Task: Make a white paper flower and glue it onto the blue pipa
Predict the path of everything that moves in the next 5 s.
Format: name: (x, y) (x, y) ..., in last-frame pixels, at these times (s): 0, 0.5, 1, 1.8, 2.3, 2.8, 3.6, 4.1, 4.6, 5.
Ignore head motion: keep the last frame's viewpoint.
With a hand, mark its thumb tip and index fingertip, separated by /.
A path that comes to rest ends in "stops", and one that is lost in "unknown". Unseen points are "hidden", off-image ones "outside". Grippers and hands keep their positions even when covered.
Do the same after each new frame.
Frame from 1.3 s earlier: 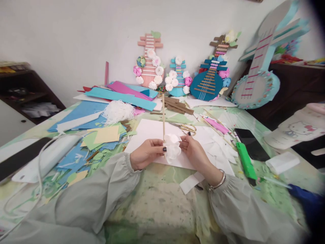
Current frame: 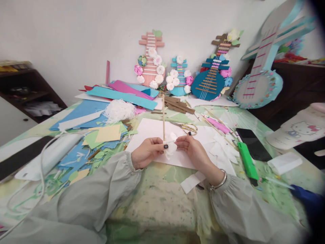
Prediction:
white paper flower: (171, 145) (172, 146) (174, 149) (176, 151) (176, 151) (176, 151) (174, 152) (176, 149) (172, 149) (173, 151)
thin wooden stick: (164, 121) (165, 120) (169, 122) (172, 123) (172, 123) (172, 123) (161, 129) (165, 132) (174, 134) (174, 134)
left hand: (169, 146)/(164, 147) (170, 147)/(165, 147) (172, 153)/(169, 151) (173, 155)/(170, 152) (173, 154)/(170, 151) (173, 154)/(170, 151) (166, 139)/(168, 138) (157, 139)/(159, 134) (173, 152)/(174, 138) (171, 149)/(172, 144)
right hand: (185, 134)/(178, 140) (179, 146)/(175, 140) (174, 153)/(174, 148) (173, 155)/(175, 150) (173, 154)/(175, 149) (173, 154)/(176, 150) (173, 155)/(172, 149) (176, 149)/(177, 141) (172, 149)/(173, 146) (173, 151)/(173, 146)

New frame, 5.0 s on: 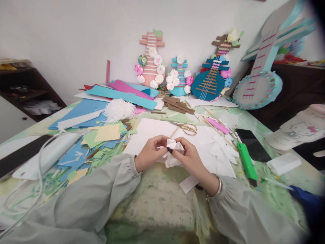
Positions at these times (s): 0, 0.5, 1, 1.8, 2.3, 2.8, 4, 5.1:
left hand: (171, 149)/(172, 143) (171, 147)/(169, 146) (169, 150)/(169, 148) (169, 147)/(167, 146) (173, 147)/(172, 141) (165, 148)/(173, 145) (176, 154)/(174, 149) (173, 147)/(172, 144)
right hand: (172, 151)/(172, 146) (173, 149)/(174, 147) (175, 149)/(177, 150) (175, 149)/(179, 137) (179, 152)/(176, 141) (180, 150)/(176, 141) (177, 149)/(177, 146) (174, 151)/(177, 137)

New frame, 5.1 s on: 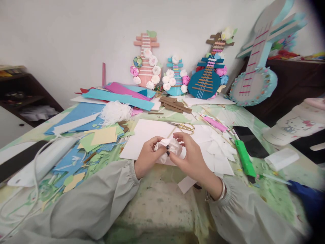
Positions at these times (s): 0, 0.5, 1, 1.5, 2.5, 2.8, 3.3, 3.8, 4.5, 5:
left hand: (169, 147)/(168, 144) (170, 146)/(168, 144) (171, 147)/(169, 144) (171, 151)/(169, 146) (172, 145)/(170, 147) (171, 149)/(170, 146) (166, 150)/(168, 148) (164, 143)/(160, 141) (172, 150)/(168, 143) (171, 145)/(165, 144)
right hand: (171, 151)/(173, 137) (175, 152)/(172, 141) (178, 146)/(173, 141) (178, 146)/(173, 141) (173, 151)/(170, 143) (176, 150)/(172, 145) (173, 152)/(169, 156) (173, 151)/(173, 136) (178, 147)/(174, 143) (177, 144)/(178, 139)

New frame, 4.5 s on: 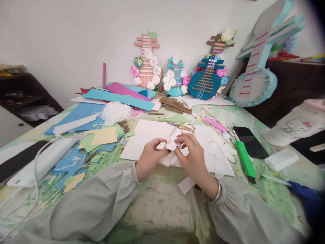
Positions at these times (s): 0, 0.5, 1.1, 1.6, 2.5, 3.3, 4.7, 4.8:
white paper flower: (170, 150) (169, 147) (169, 150) (170, 151) (170, 154) (171, 155) stops
left hand: (173, 151)/(169, 144) (172, 146)/(166, 144) (173, 149)/(168, 146) (172, 152)/(171, 148) (168, 150)/(171, 144) (166, 152)/(172, 155) (172, 151)/(169, 148) (173, 152)/(169, 149)
right hand: (178, 147)/(175, 144) (178, 144)/(178, 140) (172, 150)/(174, 148) (177, 149)/(176, 149) (177, 150)/(174, 149) (179, 152)/(174, 156) (172, 153)/(175, 148) (172, 153)/(175, 149)

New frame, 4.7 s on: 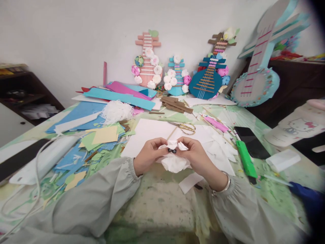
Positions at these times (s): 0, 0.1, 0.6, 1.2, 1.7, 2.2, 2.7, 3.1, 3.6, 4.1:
white paper flower: (174, 155) (174, 155) (171, 156) (171, 155) (171, 152) (168, 148) (169, 149) (169, 152) (171, 146) (173, 144)
left hand: (173, 150)/(169, 147) (174, 151)/(169, 148) (168, 150)/(167, 151) (170, 148)/(170, 147) (171, 152)/(172, 139) (171, 148)/(168, 143) (168, 154)/(172, 147) (169, 153)/(172, 149) (166, 150)/(170, 143) (163, 143)/(164, 137)
right hand: (173, 152)/(176, 148) (173, 152)/(175, 148) (175, 152)/(175, 153) (174, 149)/(174, 149) (177, 149)/(174, 146) (174, 150)/(173, 146) (175, 153)/(173, 149) (175, 154)/(172, 151) (179, 150)/(174, 140) (186, 135)/(184, 131)

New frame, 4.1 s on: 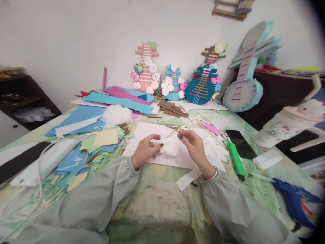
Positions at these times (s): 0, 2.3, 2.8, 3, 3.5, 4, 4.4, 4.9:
white paper flower: (170, 146) (172, 145) (174, 155) (174, 160) (175, 157) (172, 157) (174, 158) (171, 156)
thin wooden stick: (169, 135) (159, 138) stops
blue hot glue gun: (296, 197) hidden (207, 126) (196, 141) (199, 144) (197, 146) stops
left hand: (161, 145)/(162, 139) (165, 152)/(167, 150) (165, 155)/(169, 157) (163, 152)/(168, 155) (166, 157)/(167, 153) (162, 159)/(166, 157) (164, 157)/(166, 155) (162, 150)/(166, 153)

